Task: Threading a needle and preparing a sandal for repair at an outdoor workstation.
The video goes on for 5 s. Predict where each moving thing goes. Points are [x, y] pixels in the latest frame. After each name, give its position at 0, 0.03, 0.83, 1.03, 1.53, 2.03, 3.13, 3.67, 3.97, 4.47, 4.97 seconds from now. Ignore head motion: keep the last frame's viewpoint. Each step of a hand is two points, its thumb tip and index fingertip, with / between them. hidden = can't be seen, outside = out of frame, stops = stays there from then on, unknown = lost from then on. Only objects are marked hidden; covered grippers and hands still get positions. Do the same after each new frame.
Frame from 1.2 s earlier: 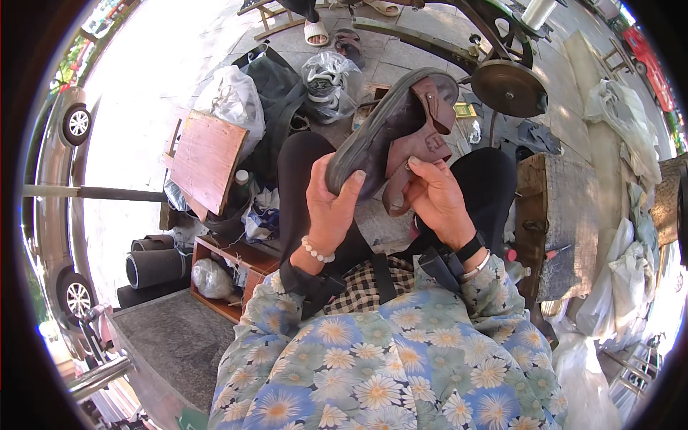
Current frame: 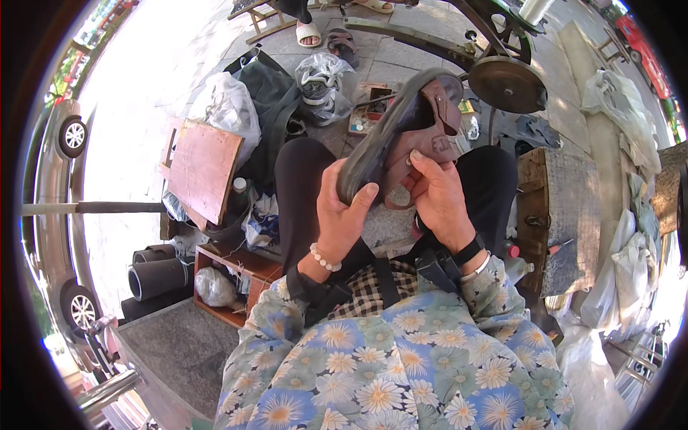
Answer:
left hand: [375, 185]/[356, 163] [376, 185]/[356, 163] [385, 194]/[359, 162] [385, 197]/[360, 164] [391, 195]/[361, 159] [392, 201]/[361, 165] stops
right hand: [419, 153]/[419, 142] [419, 154]/[419, 142] [420, 154]/[421, 141] [418, 157]/[422, 143] [422, 150]/[425, 137] [415, 153]/[413, 146] [409, 153]/[408, 144] [403, 156]/[405, 142] [402, 158]/[406, 145] [405, 158]/[402, 150] [407, 161]/[400, 156]

